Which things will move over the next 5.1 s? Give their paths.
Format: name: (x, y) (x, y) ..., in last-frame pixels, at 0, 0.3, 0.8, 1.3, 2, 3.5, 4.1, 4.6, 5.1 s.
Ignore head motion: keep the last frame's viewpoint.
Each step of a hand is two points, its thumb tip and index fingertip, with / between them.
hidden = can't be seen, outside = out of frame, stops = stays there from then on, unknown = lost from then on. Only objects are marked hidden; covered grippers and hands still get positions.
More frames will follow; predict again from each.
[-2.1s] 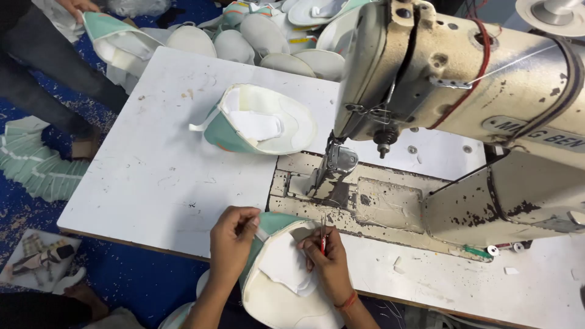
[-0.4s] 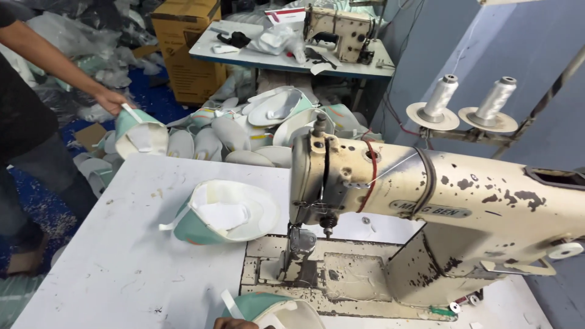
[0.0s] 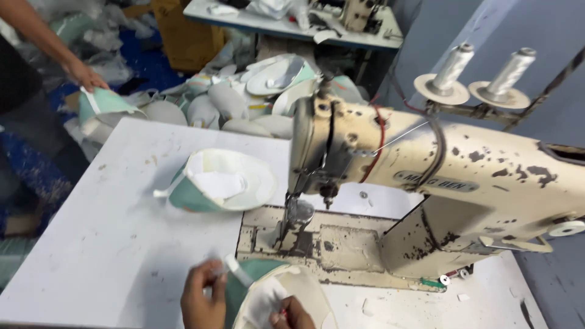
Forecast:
mint and white shoe upper: (274, 294) (289, 301) (347, 307) (347, 293) (310, 325) (261, 293) (265, 296) stops
red-handled thread snips: hidden (321, 293) outside outside (389, 314) (344, 314) (333, 306) (329, 308) (331, 314)
left hand: (223, 274)/(217, 264) (265, 290)/(265, 272) outside/(317, 311) outside (277, 285)/(275, 290) (278, 236)/(280, 231) (277, 243)/(277, 236) (280, 243)/(276, 234) (280, 249)/(274, 240)
right hand: (275, 315)/(280, 312) (312, 292)/(302, 284) outside/(368, 318) (399, 325)/(380, 319) (362, 300)/(375, 283) (341, 323)/(340, 316) (327, 313)/(332, 310) (323, 313)/(330, 318) (329, 322)/(336, 323)

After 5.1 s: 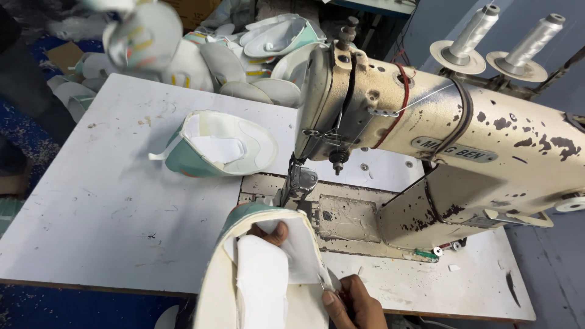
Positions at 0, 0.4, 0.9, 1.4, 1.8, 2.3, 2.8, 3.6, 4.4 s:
mint and white shoe upper: (267, 270) (271, 270) (270, 266) (274, 266) (278, 268) (277, 268) (263, 270) (249, 272) (244, 272)
red-handled thread snips: (331, 285) (335, 269) (334, 271) (335, 271) (335, 260) (335, 268) (319, 260) stops
left hand: (281, 221)/(275, 212) (278, 221)/(274, 213) (258, 250)/(258, 240) (273, 222)/(274, 214) (274, 221)/(277, 213) (258, 202)/(257, 195) (236, 259)/(232, 250) (296, 267)/(292, 269) (285, 282)/(289, 262)
right hand: (328, 293)/(335, 293) (327, 272)/(329, 282) (335, 278)/(338, 287) (332, 277)/(335, 286) (332, 262)/(336, 276) (317, 275)/(316, 266) (309, 257)/(310, 267) (311, 260)/(305, 272) (300, 268)/(297, 268)

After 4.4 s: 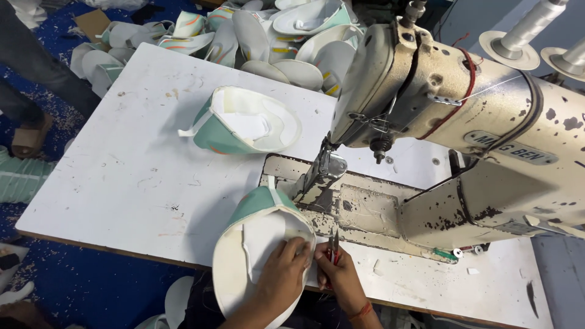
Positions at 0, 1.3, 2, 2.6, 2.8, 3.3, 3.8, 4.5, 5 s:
mint and white shoe upper: (262, 251) (251, 249) (257, 252) (266, 251) (310, 278) (319, 256) (322, 263) (307, 250) (335, 266)
red-handled thread snips: (334, 250) (309, 243) (354, 247) (355, 264) (359, 248) (367, 240) (369, 252) (374, 274) (400, 289)
left hand: (303, 266)/(309, 246) (296, 274)/(292, 270) (178, 214)/(169, 204) (238, 235)/(240, 219) (250, 257)/(257, 234) unknown
right hand: (317, 253)/(314, 254) (308, 251)/(318, 241) (352, 257)/(360, 243) (341, 267)/(341, 262) (359, 258)/(340, 252) (351, 265)/(348, 249) unknown

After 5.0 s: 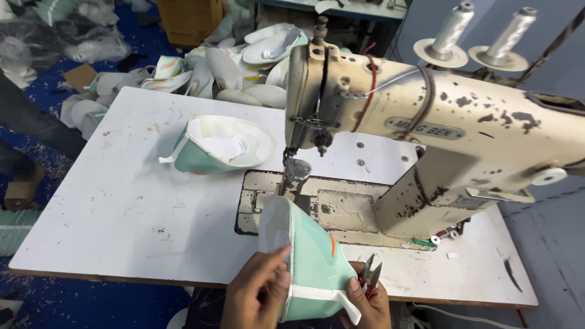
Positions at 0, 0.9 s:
mint and white shoe upper: (306, 263) (261, 260)
red-handled thread snips: (369, 277) (381, 297)
left hand: (284, 272)/(286, 245) (225, 291)/(229, 267)
right hand: (350, 277)/(340, 269) (350, 290)/(341, 279)

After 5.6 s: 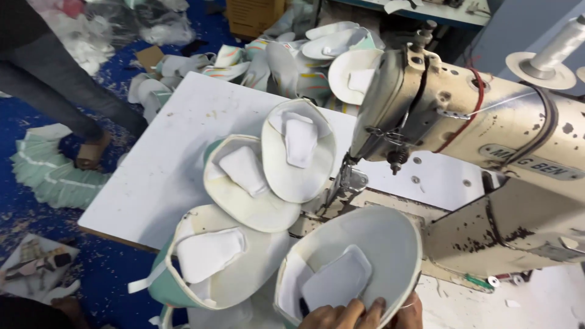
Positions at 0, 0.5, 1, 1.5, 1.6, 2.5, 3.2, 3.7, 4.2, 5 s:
mint and white shoe upper: (352, 270) (359, 277) (337, 306) (313, 280) (311, 276) (309, 273) (304, 263) (304, 265) (310, 265) (305, 264)
red-handled thread snips: hidden hidden (410, 303) (375, 302) (372, 300) (341, 294) (325, 294) (322, 291) (357, 284) (326, 289)
mint and white shoe upper: (215, 258) (215, 258) (216, 242) (156, 234) stops
right hand: (407, 295)/(389, 283) (398, 290)/(408, 277) (376, 304)/(384, 296) (366, 303)/(367, 297) (369, 305)/(366, 297) (341, 303)/(350, 297) (321, 302)/(330, 289) (321, 299)/(330, 294) (350, 287)/(353, 284) (325, 296)/(336, 294)

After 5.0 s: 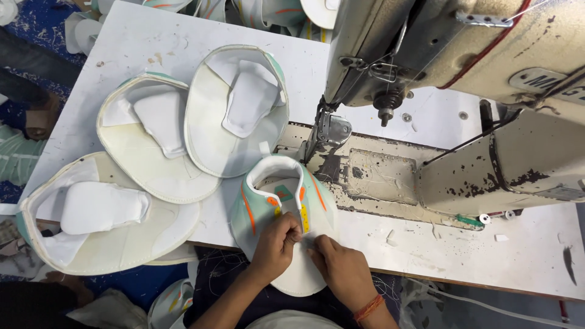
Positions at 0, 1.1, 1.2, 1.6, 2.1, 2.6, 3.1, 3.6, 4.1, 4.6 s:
mint and white shoe upper: (285, 222) (284, 223) (284, 223) (274, 234) (274, 222) stops
red-handled thread snips: (311, 245) (319, 240) (319, 241) (333, 243) (335, 245) (304, 235) (292, 250) (283, 253) stops
left hand: (298, 231)/(294, 233) (259, 273)/(254, 271) (243, 272)/(239, 271) (266, 263)/(252, 233) (316, 261)/(318, 230) (263, 248)/(265, 240) (270, 248)/(267, 244) (267, 246)/(266, 244) (268, 245)/(267, 245) (247, 252)/(246, 238)
right hand: (310, 253)/(321, 249) (309, 249)/(325, 236) (309, 249)/(325, 235) (319, 248)/(329, 249) (326, 246)/(329, 238) (305, 247)/(314, 237) (291, 262)/(305, 249) (282, 261)/(297, 256) (280, 256)/(292, 254) (275, 256)/(292, 254)

